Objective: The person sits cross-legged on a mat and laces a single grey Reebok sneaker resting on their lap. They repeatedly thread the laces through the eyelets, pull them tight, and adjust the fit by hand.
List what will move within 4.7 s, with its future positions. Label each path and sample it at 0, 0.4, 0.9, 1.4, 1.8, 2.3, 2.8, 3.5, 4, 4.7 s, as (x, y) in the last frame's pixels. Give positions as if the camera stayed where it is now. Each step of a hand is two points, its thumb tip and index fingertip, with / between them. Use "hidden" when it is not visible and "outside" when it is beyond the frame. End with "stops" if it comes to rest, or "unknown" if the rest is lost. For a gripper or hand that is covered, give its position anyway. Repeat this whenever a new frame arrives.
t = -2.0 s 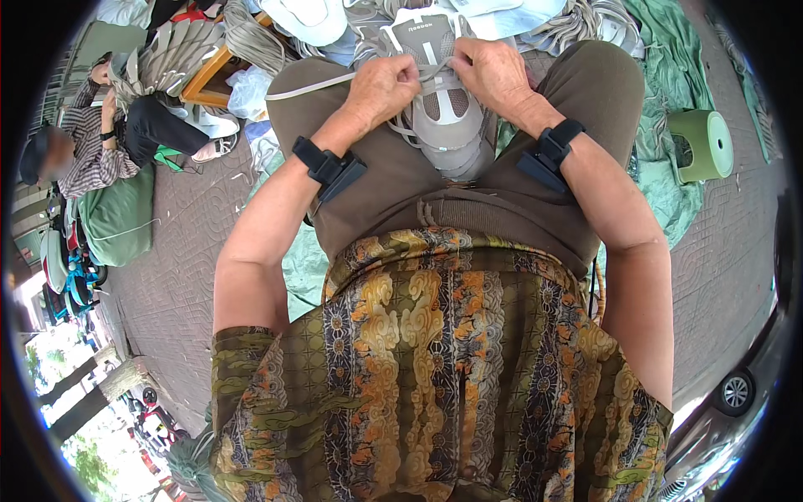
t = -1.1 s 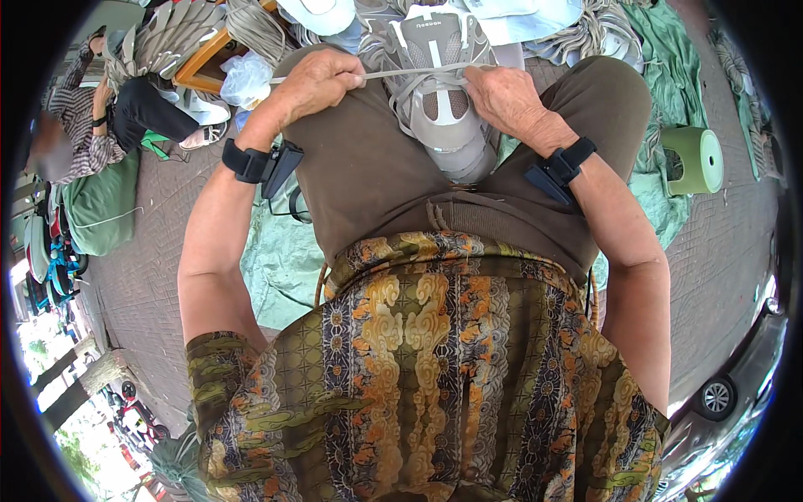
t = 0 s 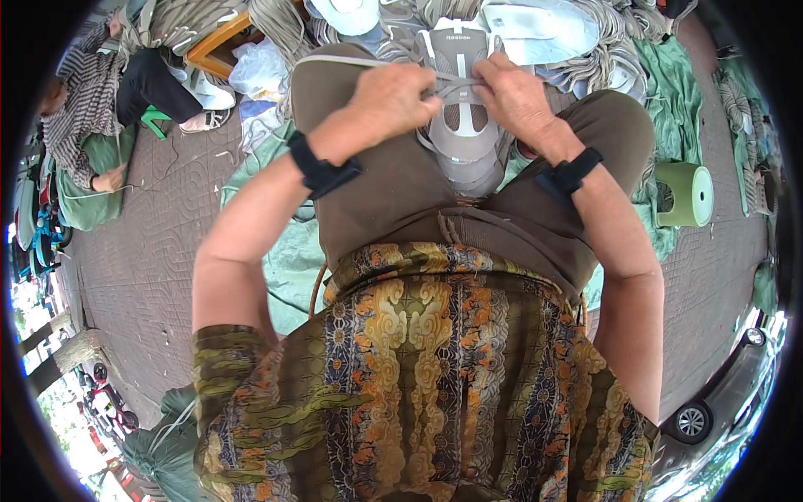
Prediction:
flat grey shoelace: (452, 84) (452, 83) (462, 84) (469, 84) (470, 84) (474, 84) (469, 87) (468, 82) (458, 92) (457, 97)
left hand: (436, 97)/(429, 84) (436, 84)/(433, 86) (421, 91)/(418, 97) (424, 85)/(430, 87) (437, 87)/(445, 81) (449, 91)/(454, 75) (449, 88)/(446, 80) (446, 121)/(464, 108) (444, 155)/(467, 132) (443, 160)/(468, 138)
right hand: (481, 83)/(483, 75) (478, 76)/(482, 71) (500, 72)/(503, 71) (645, 86)/(644, 85) (714, 97)/(717, 109) unknown

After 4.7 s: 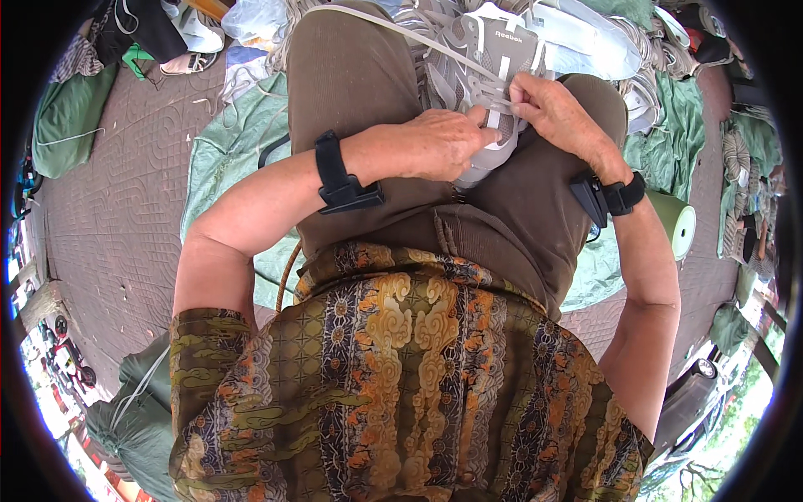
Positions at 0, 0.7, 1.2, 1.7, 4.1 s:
flat grey shoelace: (491, 92) (496, 84) (489, 79) (483, 74) (497, 103)
left hand: (461, 157)/(492, 138) (447, 58)/(466, 32) (404, 38)/(395, 40) (303, 16)/(298, 25) (90, 151)/(91, 150)
right hand: (517, 105)/(524, 99) (534, 93)/(536, 88) (527, 93)/(523, 83) (536, 85)/(529, 74) (744, 248)/(748, 243)

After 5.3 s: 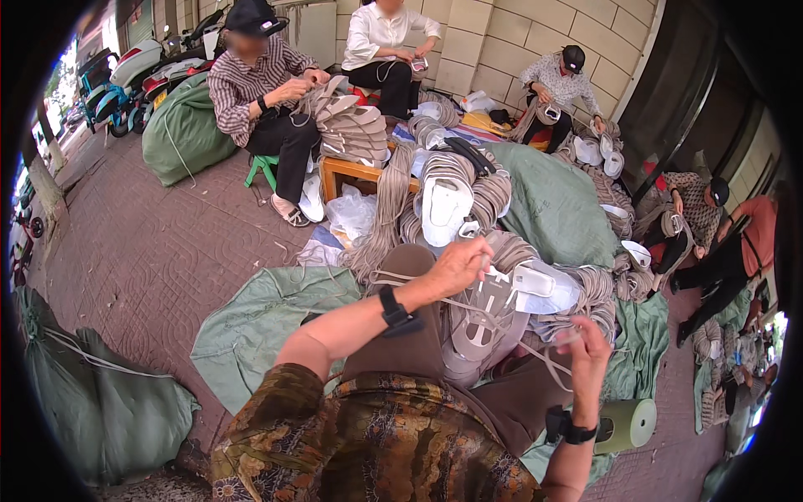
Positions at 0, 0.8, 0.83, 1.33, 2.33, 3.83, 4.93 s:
grey Reebok sneaker: (486, 314) (486, 314) (486, 314) (484, 317) (482, 316) (486, 312) (486, 332)
flat grey shoelace: (486, 314) (479, 312) (479, 314) (479, 312) (477, 314) (476, 316) (479, 338)
left hand: (481, 257)/(486, 257) (458, 288)/(462, 287) (458, 289)/(462, 288) (463, 296)/(465, 294) (458, 298)/(466, 295) (471, 304)/(480, 295) (478, 318)/(477, 319)
right hand: (575, 332)/(573, 322) (515, 325)/(515, 324) (514, 324)/(514, 323) (505, 317)/(508, 315) (504, 321)/(506, 317) (503, 311)/(503, 302) (506, 335)/(510, 336)

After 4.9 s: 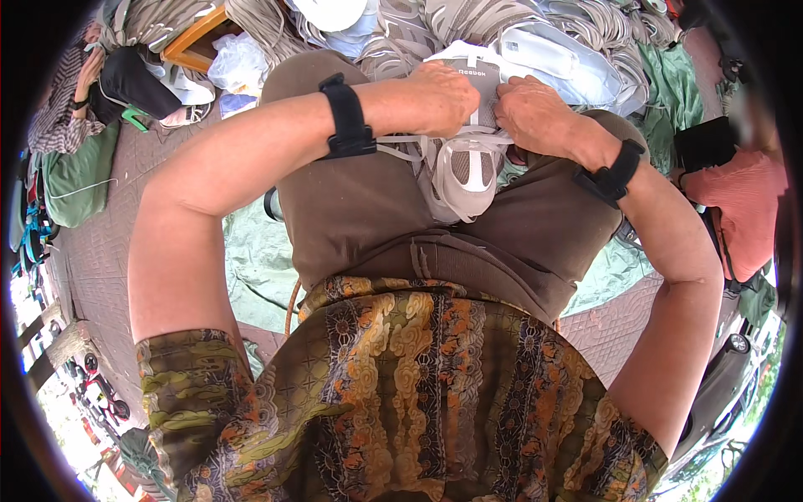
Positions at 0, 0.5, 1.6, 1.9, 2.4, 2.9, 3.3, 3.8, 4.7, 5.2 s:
grey Reebok sneaker: (469, 133) (472, 143) (497, 208) (497, 208) (486, 170) (489, 174) (484, 171) (486, 168) (482, 152) (478, 149)
flat grey shoelace: (462, 141) (475, 153) (519, 294) (492, 218) (487, 170) (485, 155) (481, 178) (487, 166) (488, 157) (480, 153)
left hand: (447, 111)/(447, 111) (453, 139)/(447, 133) (527, 362)/(535, 359) (545, 420)/(529, 403) (704, 62)/(709, 65) (471, 146)/(483, 134) (472, 138)/(481, 131) (488, 123)/(494, 114) (473, 130)/(486, 117) (458, 201)/(452, 191)
right hand: (507, 122)/(514, 121) (514, 135)/(519, 138) (306, 219)/(336, 203) (491, 109)/(491, 95) (494, 141)/(490, 130) (500, 138)/(505, 139) (463, 141)/(476, 147) (519, 126)/(517, 117) (480, 221)/(475, 212) (517, 183)/(523, 176)

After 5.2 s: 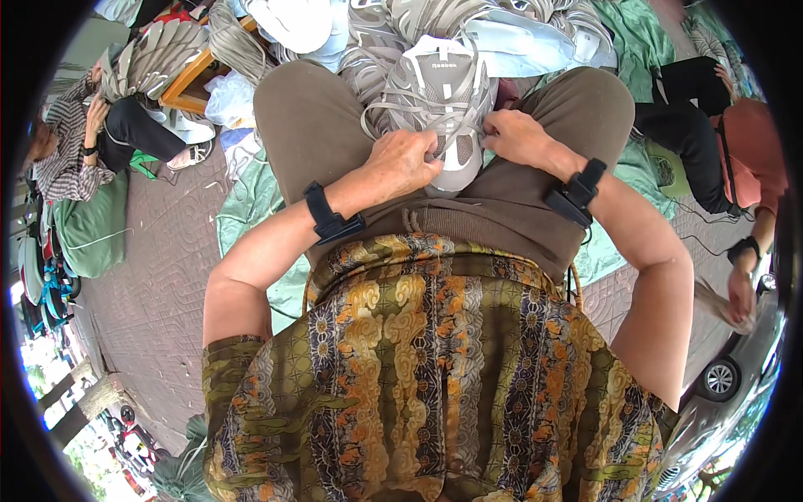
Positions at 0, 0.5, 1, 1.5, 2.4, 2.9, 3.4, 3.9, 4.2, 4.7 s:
flat grey shoelace: (445, 118) (446, 118) (443, 119) (457, 115) (439, 112) (423, 111) (419, 112) (433, 107) (438, 104) (442, 100)
left hand: (434, 163)/(428, 156) (435, 157)/(430, 158) (460, 166)/(455, 168) (418, 106)/(423, 97) (325, 112)/(336, 103) (178, 165)/(183, 156) (247, 128)/(253, 114) (416, 115)/(408, 108) (413, 110)/(406, 106) (411, 111)/(415, 99)
right hand: (489, 139)/(494, 132) (489, 134)/(489, 142) (484, 171)/(478, 173) (593, 86)/(584, 76) (525, 104)/(520, 107) (474, 104)/(468, 107) (474, 89)/(465, 78) (453, 95)/(454, 91) (472, 86)/(479, 86) (618, 76)/(623, 79)

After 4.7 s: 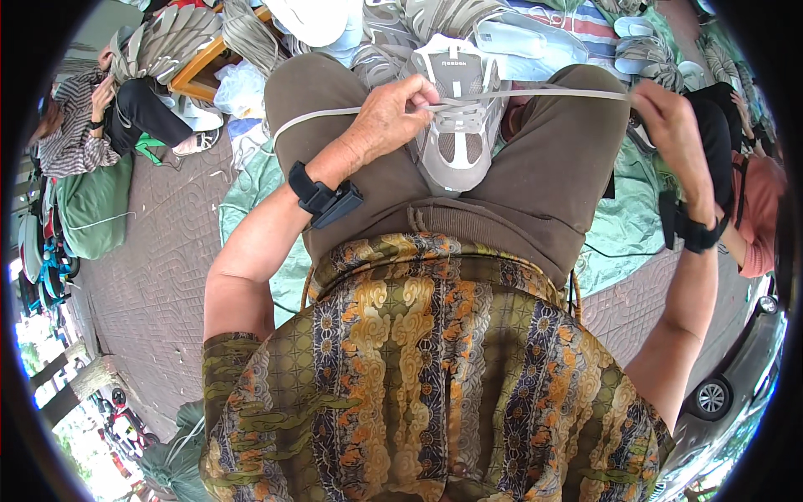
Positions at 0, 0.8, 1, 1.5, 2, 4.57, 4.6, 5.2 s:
flat grey shoelace: (459, 105) (464, 103) (458, 105) (456, 106) (451, 110) (459, 107) (445, 109) (441, 109)
left hand: (427, 114)/(431, 102) (429, 103)/(439, 83) (412, 104)/(416, 85) (359, 94)/(358, 95) (271, 120)/(276, 110) (184, 165)/(181, 157) (183, 177)/(179, 171) (380, 107)/(380, 98)
right hand: (636, 96)/(639, 99) (679, 91)/(683, 90) (635, 65)/(636, 52) (523, 100)/(514, 90) (626, 93)/(619, 86) (670, 104)/(673, 108) (657, 95)/(661, 98) (485, 108)/(482, 102)

